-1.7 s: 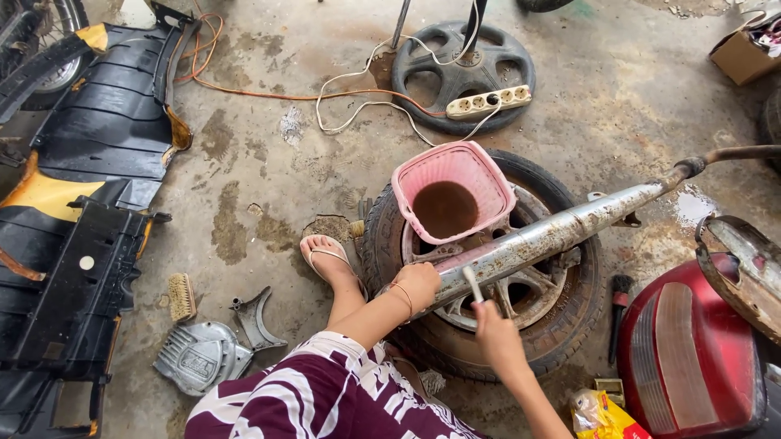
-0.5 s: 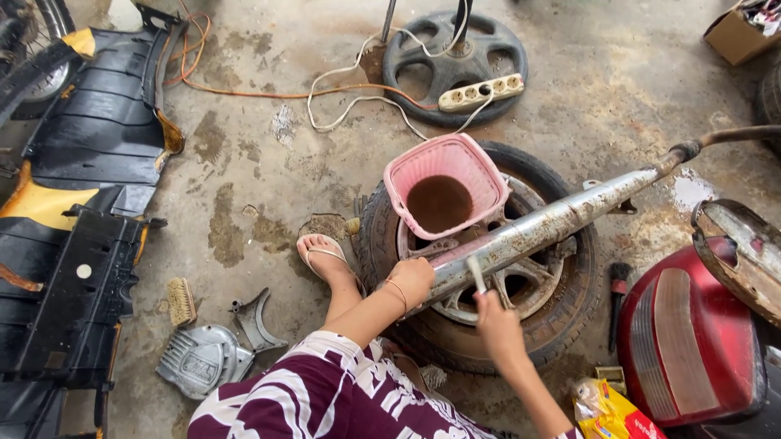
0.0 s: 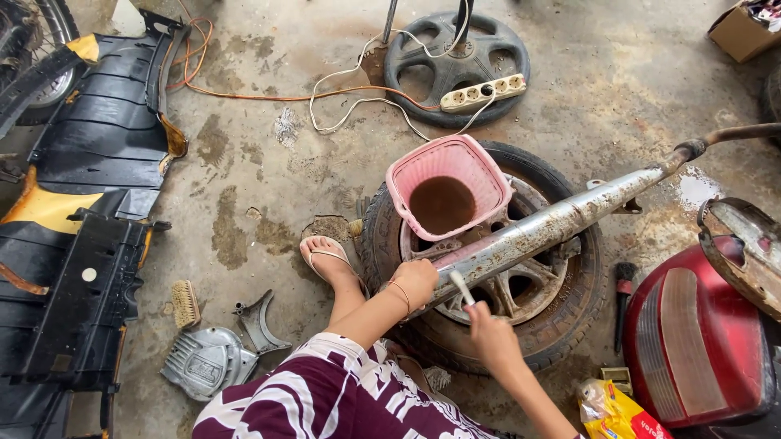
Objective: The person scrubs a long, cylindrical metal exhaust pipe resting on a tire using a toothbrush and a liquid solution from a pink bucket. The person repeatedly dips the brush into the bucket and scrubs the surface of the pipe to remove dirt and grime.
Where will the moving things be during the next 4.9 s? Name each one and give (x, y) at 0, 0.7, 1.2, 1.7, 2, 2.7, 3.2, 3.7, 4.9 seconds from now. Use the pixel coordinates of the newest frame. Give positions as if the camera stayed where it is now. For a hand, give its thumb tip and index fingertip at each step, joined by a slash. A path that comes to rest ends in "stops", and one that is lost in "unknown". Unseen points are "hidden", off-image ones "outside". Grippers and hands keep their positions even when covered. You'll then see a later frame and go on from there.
toothbrush: (466, 294) (473, 291) (480, 284) (463, 300) (459, 300) (465, 293) (474, 298) (490, 281) (459, 294)
right hand: (470, 310)/(475, 317) (475, 308)/(479, 314) (481, 300)/(484, 308) (470, 315)/(476, 324) (463, 319)/(469, 325) (466, 313)/(471, 318) (477, 313)/(480, 325) (490, 296)/(490, 306) (463, 310)/(471, 317)

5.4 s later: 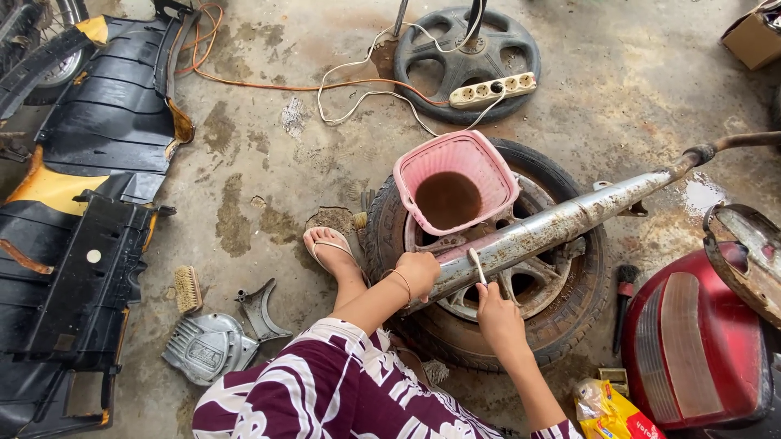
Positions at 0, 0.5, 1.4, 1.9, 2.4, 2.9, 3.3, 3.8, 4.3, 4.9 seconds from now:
toothbrush: (481, 271) (457, 295) (573, 231) (537, 231) (534, 237) (531, 239) (537, 238) (466, 228) (488, 242) (510, 290)
rusty chrome exhaust pipe: (577, 215) (576, 214) (579, 216) (573, 220) (575, 219) (574, 224) (573, 224) (573, 224) (573, 224) (569, 232)
pink plastic bucket: (455, 183) (455, 183) (455, 183) (455, 183) (455, 183) (455, 183) (456, 191) (453, 209) stops
left hand: (419, 300)/(421, 278) (418, 300)/(421, 280) (421, 305)/(419, 277) (423, 314)/(417, 278) (440, 342)/(428, 302) (450, 333)/(438, 301) (435, 259)/(436, 249) (446, 288)/(444, 278) (439, 286)/(438, 284) (436, 338)/(423, 326)
right hand: (480, 288)/(488, 299) (460, 312)/(466, 323) (572, 249)/(580, 245) (552, 237)/(548, 241) (546, 247)/(544, 249) (540, 250)/(544, 248) (545, 251)/(551, 248) (482, 236)/(484, 235) (507, 251)/(511, 251) (513, 323)/(503, 299)

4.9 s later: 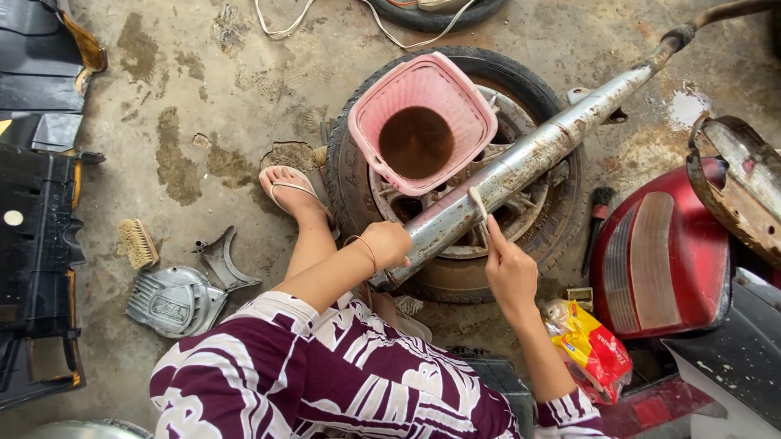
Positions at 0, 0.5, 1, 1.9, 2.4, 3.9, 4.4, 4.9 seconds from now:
toothbrush: (483, 211) (435, 249) (472, 218) (435, 238) (451, 225) (431, 249) (455, 226) (453, 229)
left hand: (407, 261)/(394, 250) (410, 258)/(394, 248) (403, 270)/(387, 244) (386, 260)/(374, 246) (391, 272)/(385, 251) (357, 233)/(357, 217) (319, 194)/(328, 183) (397, 270)/(390, 245)
right hand: (485, 245)/(475, 221) (465, 271)/(446, 245) (483, 248)/(474, 226) (450, 260)/(440, 239) (464, 251)/(454, 231) (453, 268)/(441, 244) (461, 254)/(451, 233) (470, 256)/(457, 232)

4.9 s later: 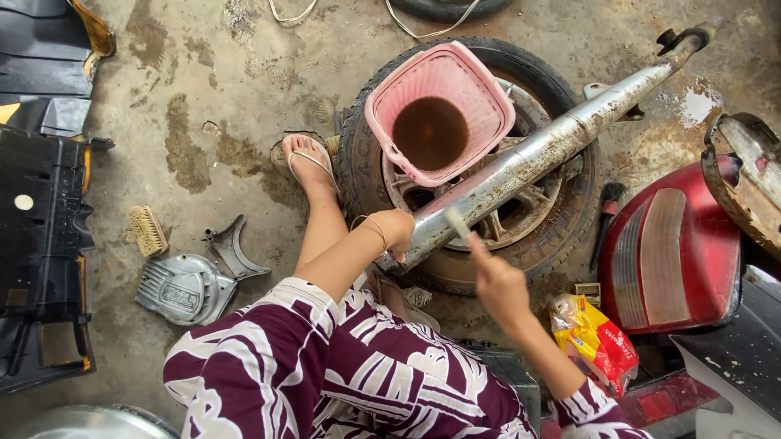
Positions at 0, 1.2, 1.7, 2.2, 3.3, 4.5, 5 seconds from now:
toothbrush: (464, 230) (495, 203) (445, 237) (444, 238) (528, 170) (489, 216) (443, 246)
right hand: (480, 258)/(469, 234) (497, 236)/(487, 206) (474, 263)/(460, 236) (469, 262)/(458, 231) (531, 198)/(528, 183) (481, 248)/(485, 221) (458, 263)/(458, 239)

